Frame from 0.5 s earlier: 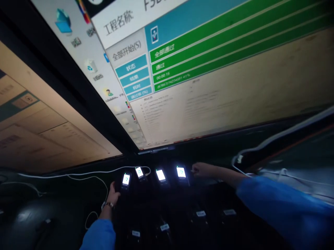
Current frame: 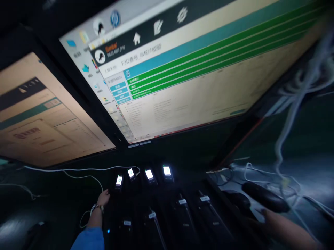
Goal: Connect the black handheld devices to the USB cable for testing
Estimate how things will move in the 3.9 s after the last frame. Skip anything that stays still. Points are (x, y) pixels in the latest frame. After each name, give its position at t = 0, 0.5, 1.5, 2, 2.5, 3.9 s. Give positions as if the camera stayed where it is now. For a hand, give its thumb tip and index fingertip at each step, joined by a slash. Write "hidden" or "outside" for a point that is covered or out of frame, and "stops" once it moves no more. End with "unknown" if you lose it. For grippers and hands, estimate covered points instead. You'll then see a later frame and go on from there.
black handheld device: (213, 218) (213, 218) (213, 219) (224, 231) (220, 229) outside
black barcode scanner: (240, 203) (249, 198) (246, 212) (249, 212) (252, 213) (259, 221)
white USB cable: (283, 182) (283, 182) (283, 182) (283, 182) (283, 182) (214, 225)
left hand: (110, 191)/(110, 188) (152, 231)/(155, 224) (224, 239)/(208, 208) outside/(209, 206) (212, 223)/(204, 212) (198, 244)/(191, 236)

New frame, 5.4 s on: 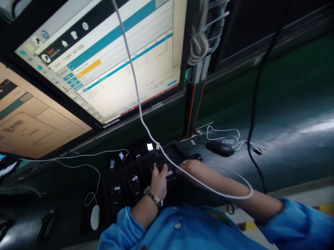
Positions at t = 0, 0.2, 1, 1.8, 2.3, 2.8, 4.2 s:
black handheld device: (123, 158) (123, 158) (121, 162) (123, 162) (122, 162) (106, 159) (113, 208)
black handheld device: (165, 169) (171, 159) hidden hidden hidden hidden hidden
black barcode scanner with blue light: (104, 205) (104, 205) (104, 205) (104, 205) (109, 204) hidden (89, 233)
white USB cable: (81, 156) (81, 156) (81, 156) (81, 156) (81, 156) (76, 166) (71, 200)
white USB cable: (158, 147) (168, 131) hidden hidden hidden hidden hidden
left hand: (167, 164)/(164, 160) (175, 164)/(167, 153) (117, 220)/(114, 213) (105, 214)/(107, 212) (116, 208)/(111, 207) unknown
right hand: (182, 171)/(180, 178) (185, 158)/(183, 165) (124, 166)/(125, 163) (124, 161)/(126, 158) (119, 162)/(121, 159) (107, 164)/(104, 152) (112, 218)/(108, 194)

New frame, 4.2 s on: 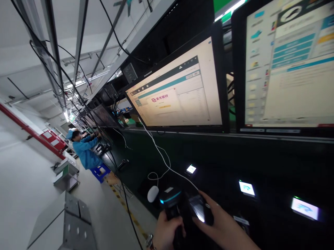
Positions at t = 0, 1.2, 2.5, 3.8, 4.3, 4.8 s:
black handheld device: (201, 210) (200, 212) (223, 211) (232, 212) (195, 207) (192, 211)
black barcode scanner with blue light: (171, 201) (173, 202) (188, 204) (172, 192) stops
white USB cable: (168, 167) (170, 166) (173, 162) (172, 161) (170, 163) (181, 159)
left hand: (182, 217)/(177, 213) (184, 217)/(180, 216) (196, 218)/(193, 224) (177, 199)/(173, 195) (204, 215)/(197, 201) (190, 206)/(190, 202)
right hand: (195, 215)/(193, 190) (197, 219)/(193, 199) (225, 199)/(212, 195) (239, 199)/(222, 193) (201, 205)/(198, 191) (211, 215)/(203, 217)

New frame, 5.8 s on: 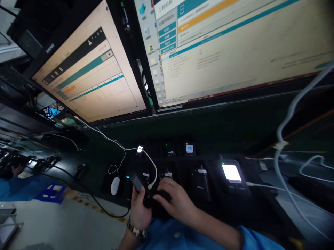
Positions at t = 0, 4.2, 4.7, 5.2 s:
black handheld device: (141, 189) (153, 190) stops
white USB cable: (281, 145) (281, 145) (245, 145) (285, 141)
left hand: (143, 186)/(140, 179) (155, 191)/(152, 188) (154, 191)/(150, 184) (154, 191)/(150, 181)
right hand: (155, 192)/(155, 191) (261, 181)/(245, 177) (254, 187)/(245, 189) (256, 179)/(253, 180)

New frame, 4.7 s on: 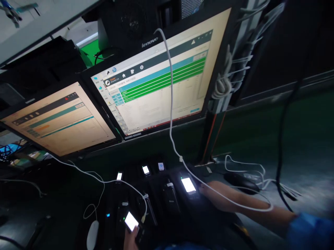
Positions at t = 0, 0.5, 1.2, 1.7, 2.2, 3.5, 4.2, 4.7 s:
black handheld device: (189, 188) (189, 188) (191, 187) (190, 187) (192, 188) (208, 192) (193, 184) (195, 189)
white USB cable: (103, 182) (106, 180) (108, 180) (108, 179) (111, 178) (109, 178) (108, 178) hidden
white USB cable: (181, 159) (193, 154) (189, 157) (193, 156) (190, 156) (216, 154) (221, 149) (190, 165)
left hand: (136, 224)/(132, 217) (136, 224)/(131, 213) (136, 223)/(131, 211) (135, 221)/(131, 210) (136, 220)/(134, 208) stops
right hand: (206, 192)/(203, 196) (204, 184)/(204, 186) (192, 189)/(193, 184) (195, 186)/(191, 186) (201, 185)/(194, 186) (213, 184)/(195, 186) (182, 193)/(183, 185) (173, 215)/(162, 189)

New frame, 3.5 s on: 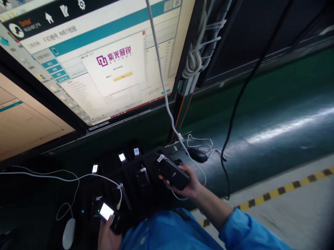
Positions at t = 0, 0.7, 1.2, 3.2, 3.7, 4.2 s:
black handheld device: (110, 216) (109, 217) hidden (106, 227) (104, 228) (101, 229)
black handheld device: (173, 173) (161, 167) (163, 169) stops
white USB cable: (76, 179) (73, 180) hidden (70, 186) (66, 189) (61, 191)
white USB cable: (180, 138) (184, 132) (159, 150) (176, 141) (168, 135) (172, 137)
right hand: (176, 166)/(163, 170) (152, 177)/(153, 169) (144, 198)/(134, 177) (138, 187)/(140, 170) (139, 187)/(140, 174) (131, 199)/(124, 193)

